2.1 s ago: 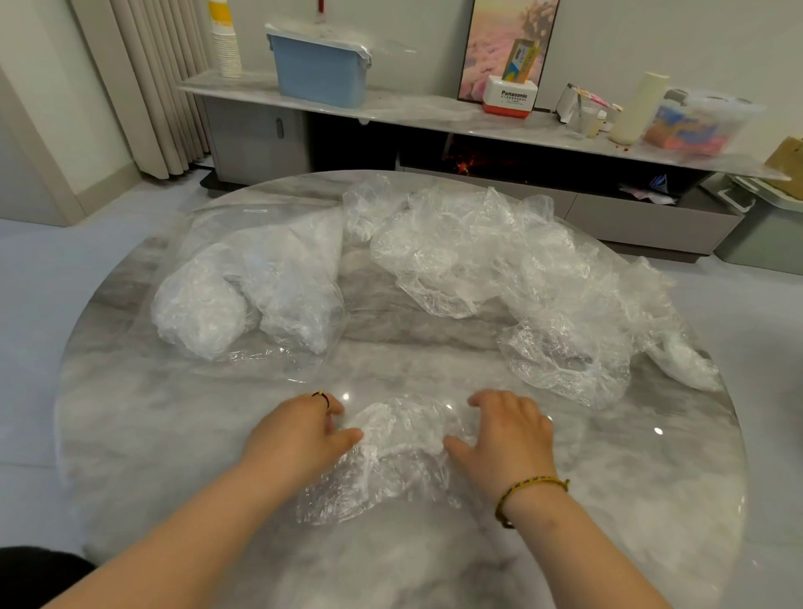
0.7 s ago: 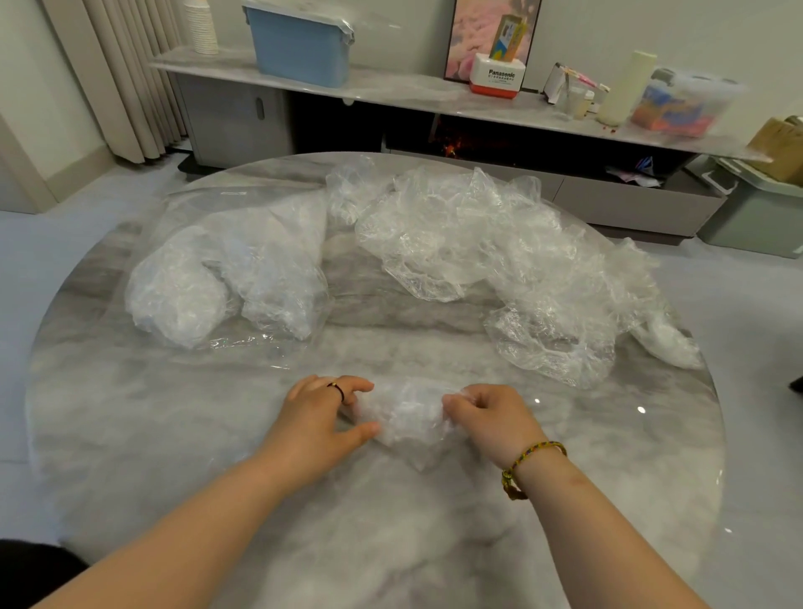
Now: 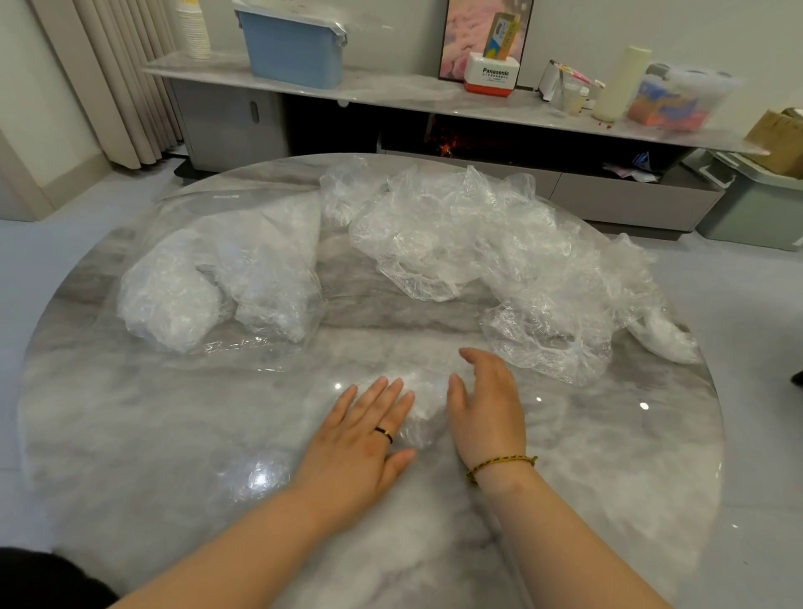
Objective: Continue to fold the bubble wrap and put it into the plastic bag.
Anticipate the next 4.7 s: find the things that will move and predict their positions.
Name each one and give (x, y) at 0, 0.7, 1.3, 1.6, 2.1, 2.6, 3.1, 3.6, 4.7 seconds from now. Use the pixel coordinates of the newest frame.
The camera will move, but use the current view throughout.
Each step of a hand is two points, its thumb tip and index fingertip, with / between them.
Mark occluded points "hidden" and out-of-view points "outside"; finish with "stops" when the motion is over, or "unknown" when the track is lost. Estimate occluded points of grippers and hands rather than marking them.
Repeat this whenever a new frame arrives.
clear plastic wrap piece: (412, 409) (402, 407) (400, 400) (399, 397) (349, 424) (281, 302) (242, 258) (213, 213) hidden
left hand: (414, 421)/(401, 396) (413, 429)/(388, 435) (378, 380)/(352, 338) (385, 412)/(359, 399) (329, 417)/(334, 382) (167, 273)/(166, 241) (144, 261)/(134, 200) (153, 351)/(180, 244) (148, 282)/(141, 212)
right hand: (454, 367)/(455, 347) (420, 416)/(410, 355) (424, 387)/(456, 343) (428, 394)/(437, 345) (352, 397)/(320, 379) (285, 307)/(282, 288) (240, 275)/(249, 259) (211, 219)/(225, 210) (187, 245)/(185, 210)

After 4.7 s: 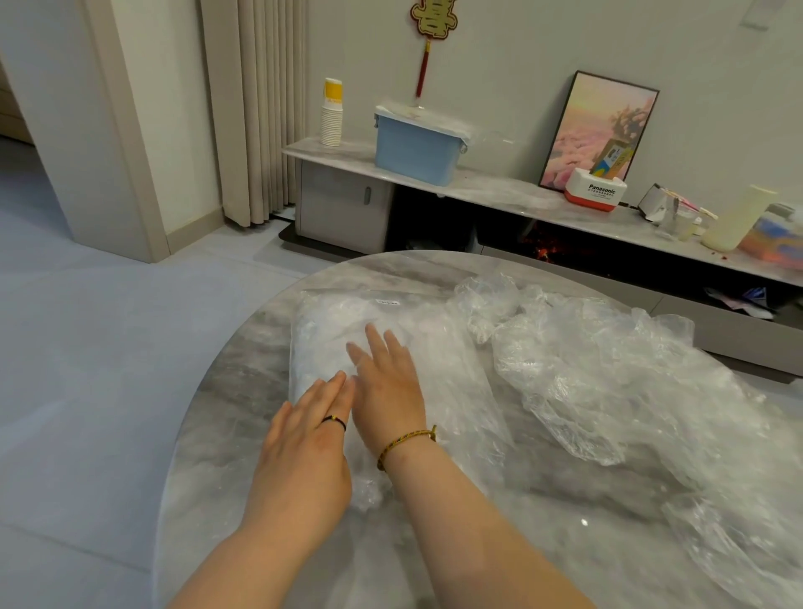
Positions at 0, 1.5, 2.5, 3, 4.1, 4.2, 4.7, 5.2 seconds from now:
large clear plastic bag: (389, 383) (407, 397) stops
left hand: (327, 416)/(341, 339) (501, 560)/(482, 519) outside outside outside outside outside (506, 594)/(504, 553)
right hand: (356, 365)/(356, 323) (572, 345)/(584, 338) outside outside outside outside outside outside

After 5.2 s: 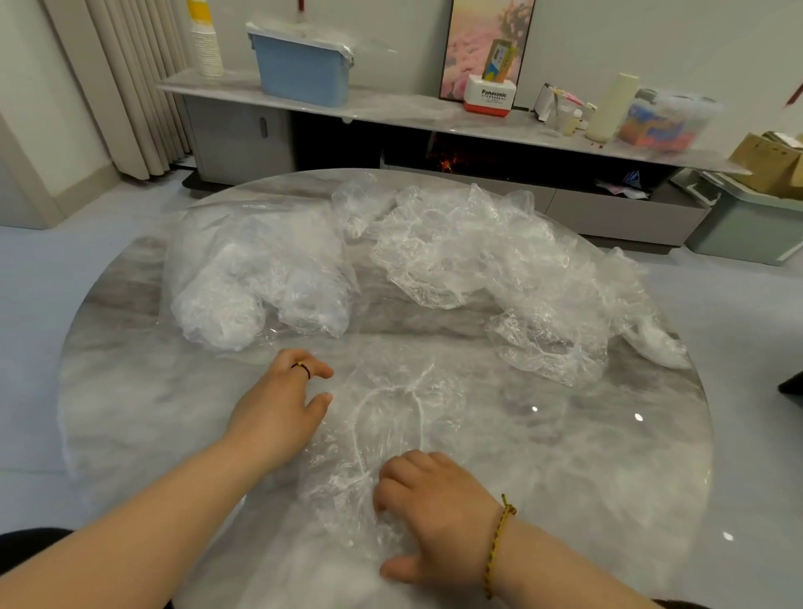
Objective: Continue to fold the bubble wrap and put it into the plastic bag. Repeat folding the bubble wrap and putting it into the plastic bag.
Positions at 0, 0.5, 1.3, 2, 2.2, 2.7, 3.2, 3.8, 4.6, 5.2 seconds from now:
clear plastic wrap piece: (376, 446) (411, 437) (379, 429) (423, 435) (419, 428) (401, 420) (401, 420) (372, 430) (391, 420) (398, 422)
left hand: (329, 379)/(333, 359) (362, 512)/(361, 460) (347, 408)/(354, 365) (410, 409)/(402, 388) (398, 437)/(416, 366) (391, 432)/(385, 411) (396, 416)/(374, 431) (368, 391)/(369, 362) (392, 460)/(394, 409) (382, 412)/(375, 389)
right hand: (380, 595)/(382, 531) (437, 415)/(438, 436) (376, 480)/(391, 396) (438, 409)/(429, 389) (457, 398)/(437, 366) (415, 401)/(410, 432) (421, 427)/(406, 367) (384, 418)/(393, 398) (396, 417)/(407, 425) (415, 399)/(422, 388)

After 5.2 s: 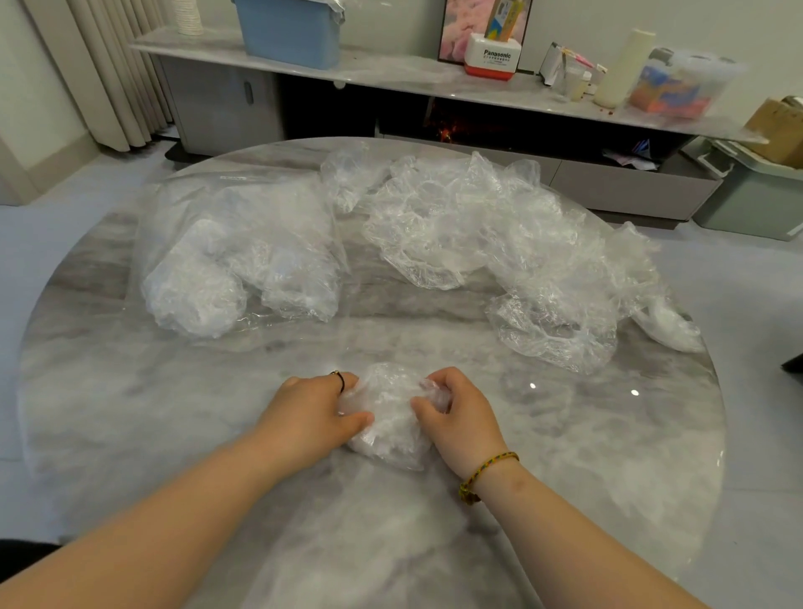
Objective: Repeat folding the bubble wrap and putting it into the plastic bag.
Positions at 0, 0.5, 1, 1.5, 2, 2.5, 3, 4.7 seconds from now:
clear plastic wrap piece: (391, 414) (399, 427) (397, 417) (397, 418) (391, 419) (393, 422) (381, 408) (296, 186)
large clear plastic bag: (238, 251) (238, 251) (238, 251) (238, 251) (238, 251) (238, 251) (238, 251) (231, 236)
left hand: (374, 404)/(367, 378) (391, 417)/(379, 397) (390, 408)/(375, 403) (388, 447)/(380, 424) (389, 380)/(366, 340) (382, 407)/(368, 392) (367, 397)/(363, 356) (171, 241)/(205, 224)
right hand: (409, 390)/(417, 378) (413, 398)/(402, 344) (402, 409)/(402, 354) (410, 423)/(399, 356) (404, 390)/(414, 349) (397, 396)/(428, 335) (373, 414)/(358, 386) (295, 192)/(274, 194)

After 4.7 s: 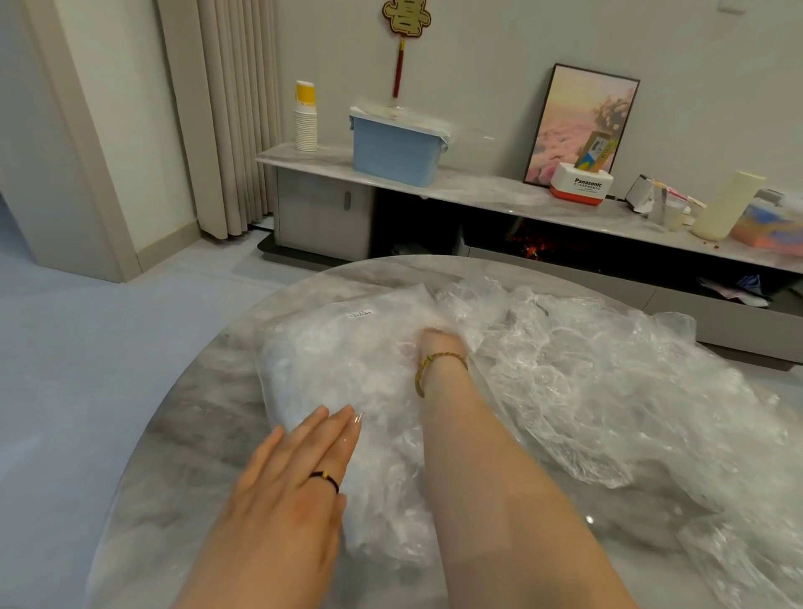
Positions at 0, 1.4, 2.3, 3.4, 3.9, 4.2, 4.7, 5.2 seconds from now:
clear plastic wrap piece: (433, 333) (575, 528) (629, 513) (429, 375) hidden hidden hidden hidden
large clear plastic bag: (364, 396) (406, 424) (402, 425) (361, 400) (363, 401) (354, 395) (366, 396) (394, 429)
left hand: (336, 448)/(362, 406) (381, 477)/(379, 394) (387, 483)/(377, 401) (325, 484)/(366, 419) (303, 497)/(356, 406) (292, 473)/(344, 410) (317, 453)/(337, 418) (468, 601)/(444, 547)
right hand: (428, 338)/(410, 341) (563, 528)/(618, 441) (642, 539)/(655, 532) (423, 359)/(434, 346) (417, 341)/(425, 317) (401, 355)/(413, 332) (413, 432)/(400, 388) (607, 480)/(594, 455)

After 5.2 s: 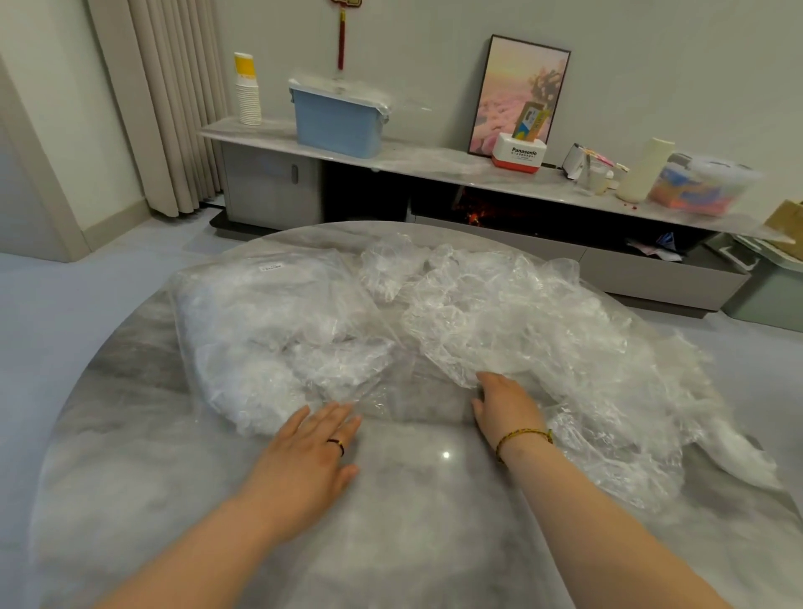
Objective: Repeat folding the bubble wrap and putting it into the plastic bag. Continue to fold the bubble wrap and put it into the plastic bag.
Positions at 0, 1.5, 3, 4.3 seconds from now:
clear plastic wrap piece: (470, 358) (424, 588) (424, 546) (420, 578)
left hand: (350, 467)/(343, 441) (377, 577)/(406, 557) (368, 523)/(379, 564) (423, 569)/(388, 560)
right hand: (479, 385)/(475, 370) (500, 516)/(508, 453) (483, 578)/(493, 594) (436, 562)/(425, 573)

